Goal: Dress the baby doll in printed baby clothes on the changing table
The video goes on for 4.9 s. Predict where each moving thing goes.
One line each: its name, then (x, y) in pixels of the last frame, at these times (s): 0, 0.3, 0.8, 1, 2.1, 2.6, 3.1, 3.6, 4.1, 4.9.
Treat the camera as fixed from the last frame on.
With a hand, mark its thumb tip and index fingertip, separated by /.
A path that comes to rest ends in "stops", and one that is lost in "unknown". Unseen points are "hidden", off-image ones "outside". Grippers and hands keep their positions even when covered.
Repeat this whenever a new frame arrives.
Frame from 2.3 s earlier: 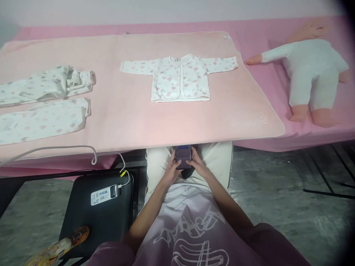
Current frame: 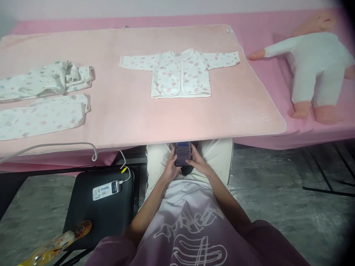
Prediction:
dark smartphone: (183, 153) (183, 153) (182, 153) (182, 153) (182, 153) (184, 150) (189, 150) (189, 149) (191, 150) (185, 153)
left hand: (178, 154)/(176, 144) (176, 154)/(177, 143) (176, 153)/(177, 143) (176, 153)/(177, 143) (179, 156)/(177, 144) (178, 142)/(182, 141) (182, 139)/(185, 136) (188, 188)/(182, 189) (197, 184)/(190, 187) (194, 176)/(189, 182)
right hand: (185, 160)/(186, 140) (185, 157)/(186, 140) (185, 159)/(186, 140) (185, 159)/(186, 140) (185, 158)/(185, 140) (186, 145)/(185, 138) (191, 139)/(186, 134) (184, 155)/(190, 140) (186, 149)/(191, 138) (184, 159)/(185, 142)

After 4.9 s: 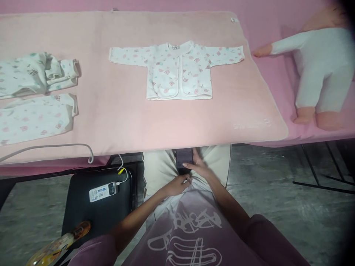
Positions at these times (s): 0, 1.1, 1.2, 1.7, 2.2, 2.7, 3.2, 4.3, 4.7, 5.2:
left hand: (193, 179)/(187, 184) (176, 150)/(180, 144) (176, 152)/(178, 143) (180, 152)/(177, 142) (175, 150)/(178, 143) (173, 150)/(176, 143) (176, 153)/(176, 142) (178, 151)/(177, 141) (175, 152)/(178, 143) (178, 150)/(178, 142)
right hand: (183, 164)/(184, 144) (188, 153)/(186, 144) (184, 156)/(184, 142) (186, 155)/(185, 141) (186, 155)/(185, 140) (184, 159)/(184, 141) (184, 159)/(184, 140) (182, 156)/(184, 141) (182, 157)/(185, 140) (185, 155)/(185, 140)

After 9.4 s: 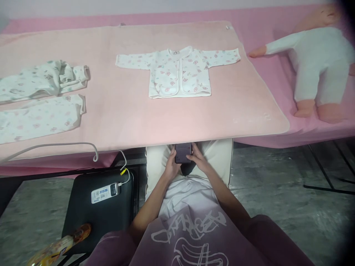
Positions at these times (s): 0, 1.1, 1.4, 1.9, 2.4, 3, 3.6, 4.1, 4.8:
left hand: (177, 150)/(179, 141) (178, 151)/(178, 141) (183, 154)/(178, 140) (184, 154)/(178, 141) (178, 150)/(178, 141) (185, 156)/(179, 142) (176, 150)/(178, 142) stops

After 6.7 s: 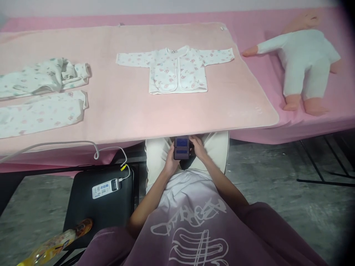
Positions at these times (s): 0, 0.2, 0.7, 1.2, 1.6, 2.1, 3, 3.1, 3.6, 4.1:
dark smartphone: (181, 147) (177, 150) (170, 153) (164, 154) stops
left hand: (175, 144)/(179, 139) (170, 147)/(175, 142) (162, 152)/(168, 146) (155, 156)/(160, 149) (152, 155)/(157, 150) (153, 155)/(156, 151) (164, 162)/(157, 150) (168, 164)/(157, 150) (171, 166)/(158, 150) (171, 165)/(158, 150)
right hand: (189, 136)/(184, 138) (183, 138)/(179, 140) (171, 139)/(170, 140) (156, 141)/(158, 137) (151, 142)/(153, 139) (148, 140)/(154, 135) (155, 139)/(156, 139) (158, 138)/(157, 141) (161, 141)/(159, 142) (157, 152)/(160, 140)

